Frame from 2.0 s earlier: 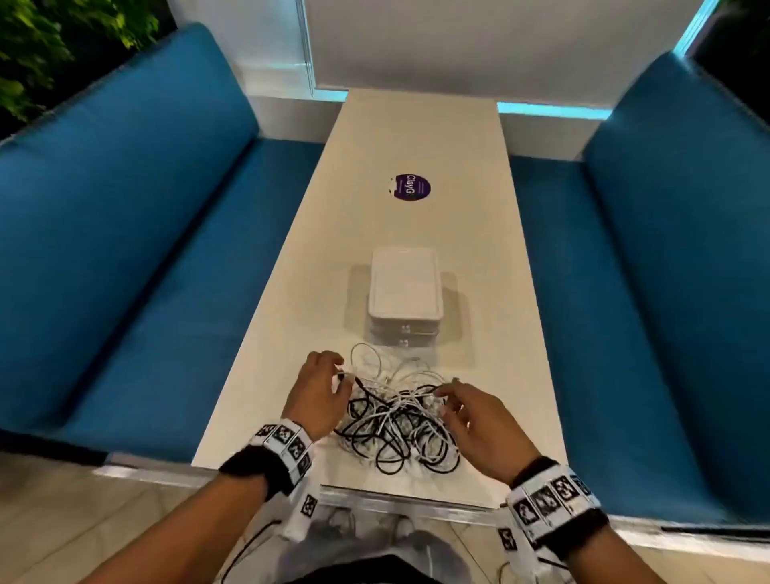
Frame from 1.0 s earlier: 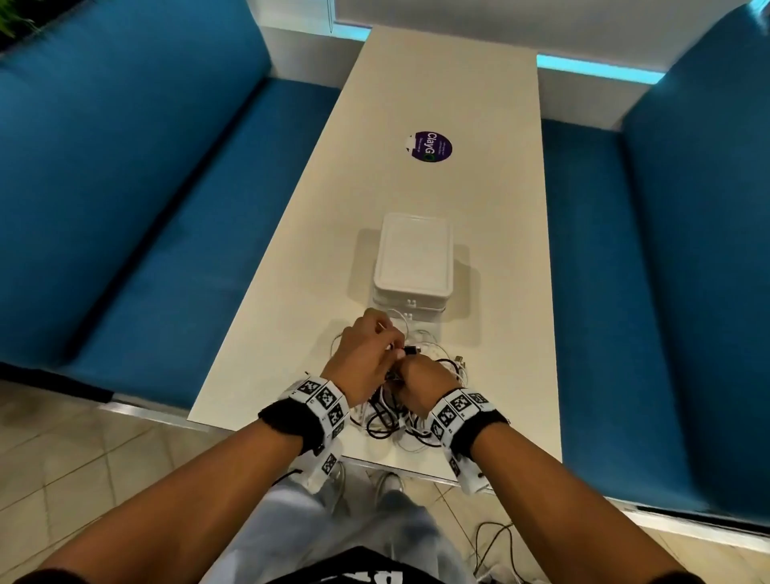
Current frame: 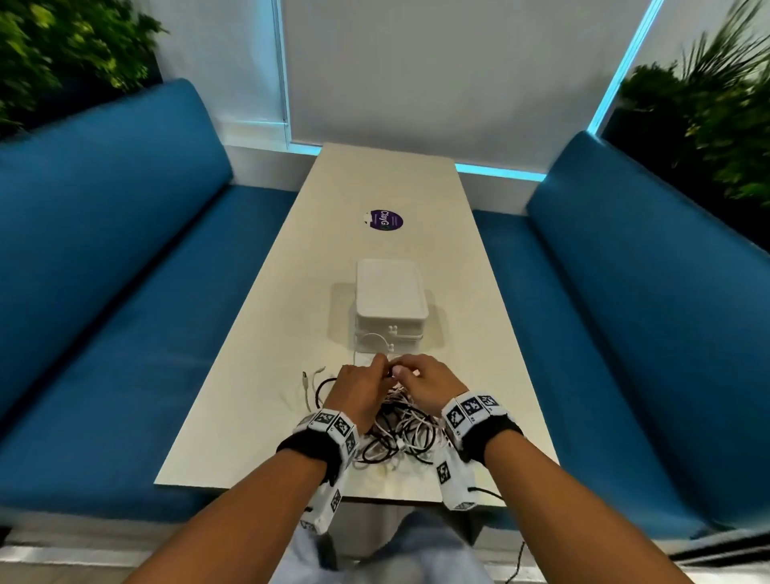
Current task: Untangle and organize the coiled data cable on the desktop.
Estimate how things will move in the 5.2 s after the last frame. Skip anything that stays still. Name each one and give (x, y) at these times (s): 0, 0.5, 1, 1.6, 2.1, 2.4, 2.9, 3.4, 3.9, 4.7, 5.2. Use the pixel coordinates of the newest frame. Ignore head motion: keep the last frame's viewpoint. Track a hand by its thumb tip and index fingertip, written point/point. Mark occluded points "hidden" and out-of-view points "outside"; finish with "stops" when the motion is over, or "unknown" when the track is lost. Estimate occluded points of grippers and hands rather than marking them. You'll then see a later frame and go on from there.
thin black data cable: (392, 383) (392, 373) (392, 379) (396, 368) (415, 369) (415, 367) (420, 373) (405, 367) (406, 372) (379, 372) (428, 379)
left hand: (393, 375)/(385, 370) (380, 376)/(387, 377) (381, 384)/(386, 375) (368, 401)/(382, 373) (363, 390)/(381, 374) (379, 385)/(389, 354) (361, 395)/(384, 372) (378, 394)/(379, 379) (369, 382)/(379, 375) (371, 390)/(371, 381) (351, 397)/(379, 367)
right hand: (396, 367)/(386, 369) (393, 366)/(393, 368) (393, 373)/(394, 372) (392, 365)/(393, 362) (429, 358)/(425, 364) (422, 357)/(428, 375) (436, 363)/(443, 379) (406, 352)/(411, 362) (420, 366)/(416, 360) (383, 370)/(384, 378) (443, 357)/(443, 370)

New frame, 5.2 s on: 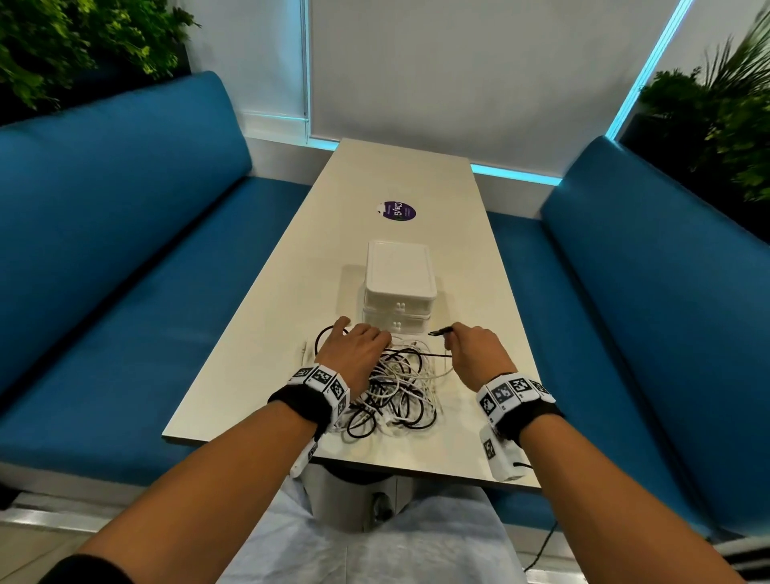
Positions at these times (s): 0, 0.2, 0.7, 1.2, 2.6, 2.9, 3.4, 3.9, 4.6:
tangle of white and black cables: (387, 388) (388, 390) (388, 401) (387, 390) (381, 396) (384, 395) (382, 399) (369, 404) (374, 405)
thin black data cable: (433, 354) (406, 343) (383, 336) (416, 350) (437, 355) (436, 357) (430, 349) (432, 361) (465, 327)
left hand: (356, 367)/(385, 340) (370, 361)/(387, 347) (390, 372)/(397, 350) (367, 361)/(385, 345) (367, 359)/(382, 353) (399, 370)/(398, 354) (398, 364)/(399, 349) (398, 368)/(385, 369) (402, 363)/(393, 359)
right hand: (449, 332)/(449, 346) (414, 340)/(413, 347) (386, 337)/(379, 343) (431, 329)/(432, 333) (477, 353)/(478, 354) (470, 357)/(465, 337) (422, 354)/(412, 340) (460, 353)/(455, 358) (416, 356)/(419, 361)

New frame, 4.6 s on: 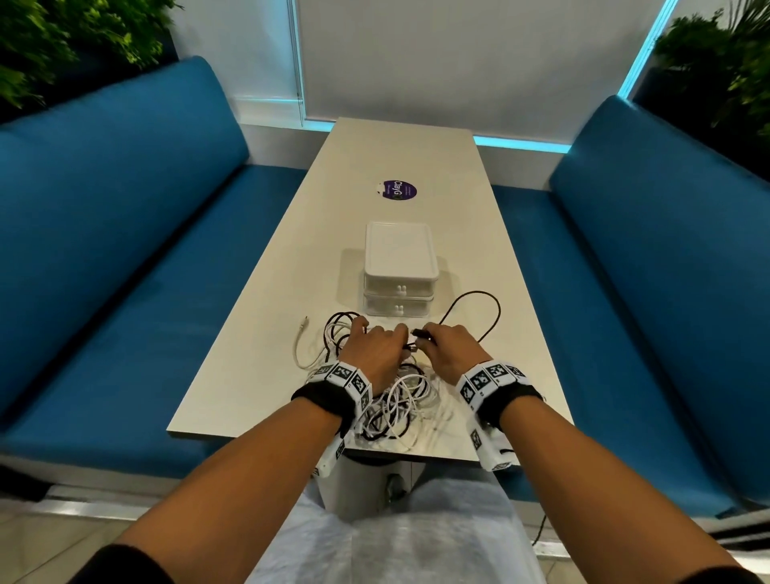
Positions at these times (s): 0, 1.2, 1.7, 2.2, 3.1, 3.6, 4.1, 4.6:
tangle of white and black cables: (379, 391) (375, 388) (370, 384) (375, 378) (381, 387) (365, 377) (374, 379) (381, 379)
thin black data cable: (469, 307) (479, 332) (495, 328) (509, 342) (482, 328) (490, 328) (500, 332) (503, 335)
left hand: (405, 347)/(396, 344) (389, 357)/(395, 350) (399, 368)/(389, 363) (402, 367)/(391, 362) (409, 357)/(403, 355) (389, 353)/(391, 353) (400, 357)/(397, 354) (416, 355)/(435, 317)
right hand: (419, 340)/(423, 344) (421, 358)/(420, 366) (460, 347)/(454, 354) (477, 352)/(475, 350) (425, 355)/(424, 356) (451, 342)/(453, 347) (448, 345)/(435, 330) (429, 350)/(433, 351)

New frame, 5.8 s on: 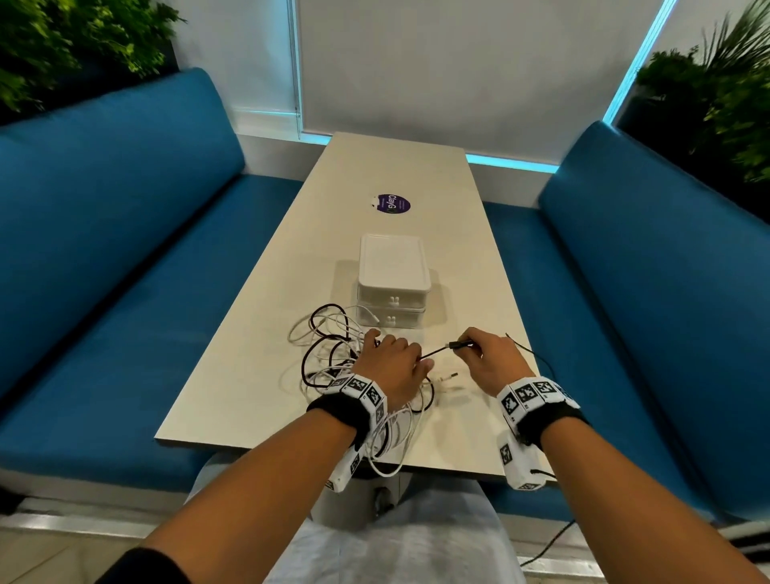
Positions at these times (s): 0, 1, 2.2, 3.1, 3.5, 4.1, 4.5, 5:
thin black data cable: (505, 344) (486, 348) (501, 346) (526, 370) (527, 389) (525, 377) (520, 383) (507, 381)
thick black data cable: hidden hidden (321, 332) (323, 340) (330, 344) (332, 345) (352, 357) (364, 374)
left hand: (422, 358)/(413, 359) (403, 365)/(402, 371) (390, 370)/(395, 371) (394, 362)/(392, 365) (389, 345)/(392, 331) (406, 374)/(403, 370) (384, 340)/(391, 323) (361, 340)/(360, 334)
right hand: (458, 348)/(460, 353) (416, 368)/(420, 372) (414, 368)/(413, 367) (541, 379)/(540, 383) (447, 370)/(442, 381) (432, 389)/(442, 396) (452, 365)/(455, 362) (419, 350)/(416, 359)

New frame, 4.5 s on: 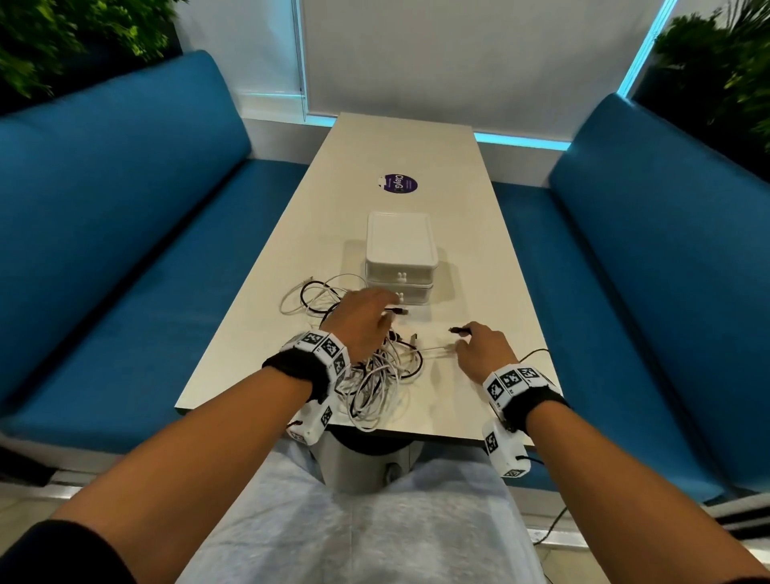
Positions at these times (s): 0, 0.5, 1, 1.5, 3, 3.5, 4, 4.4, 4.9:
tangle of white and black cables: (367, 364) (375, 366) (369, 366) (368, 363) (353, 337) (355, 337) (355, 340) (353, 334) (357, 334)
thin black data cable: (527, 355) (514, 353) (511, 357) (510, 354) (457, 305) (529, 357) (511, 348) (490, 308) (530, 365)
thick black data cable: (361, 331) (373, 348) (361, 352) (362, 352) (407, 328) (402, 325) (408, 336) (416, 337) (405, 341)
left hand: (392, 314)/(399, 298) (369, 315)/(368, 310) (361, 309)/(363, 306) (354, 320)/(365, 314) (395, 330)/(384, 328) (386, 339)/(385, 338) (405, 340)/(398, 338) (392, 344)/(387, 344) (400, 355)/(406, 333)
right hand: (460, 338)/(462, 337) (427, 324)/(424, 334) (398, 354)/(405, 357) (407, 324)/(400, 323) (446, 313)/(446, 317) (437, 309)/(431, 324) (424, 316)/(419, 327) (485, 313)/(485, 322) (407, 312)/(397, 316)

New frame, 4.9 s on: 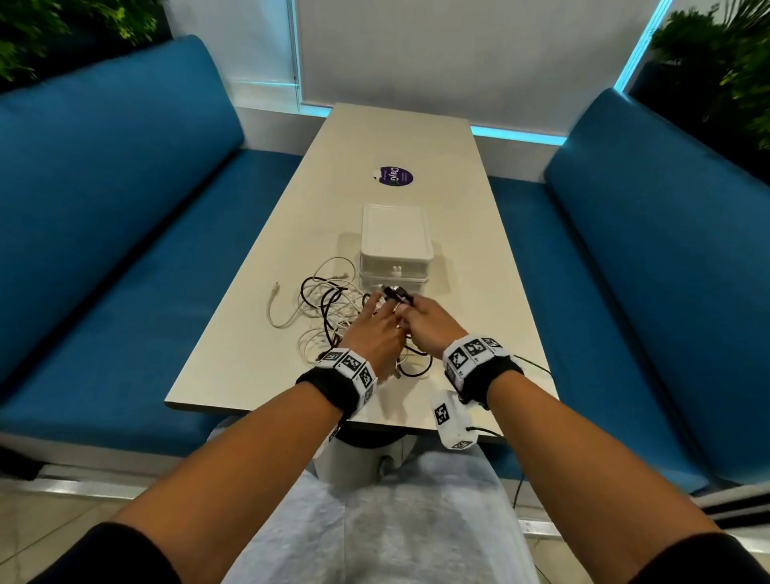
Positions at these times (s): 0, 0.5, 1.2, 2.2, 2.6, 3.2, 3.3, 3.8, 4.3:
thin black data cable: (523, 360) (522, 323) (514, 353) (528, 350) (512, 345) (529, 340) (471, 320) (532, 357) (523, 358)
thick black data cable: (399, 335) (415, 337) (400, 329) (421, 333) (439, 311) (419, 334) (425, 334) stops
left hand: (394, 349)/(400, 327) (395, 343)/(387, 339) (401, 335)/(399, 335) (397, 337)/(397, 341) (397, 339)/(399, 344) (394, 337)/(384, 343) (394, 336)/(385, 344) (393, 339)/(387, 344) (397, 345)/(389, 346)
right hand: (401, 306)/(391, 310) (445, 312)/(455, 316) (409, 329)/(409, 338) (461, 318)/(464, 319) (412, 322)/(420, 288) (449, 331)/(450, 340) (477, 329)/(479, 339) (459, 319)/(453, 318) (422, 312)/(415, 318)

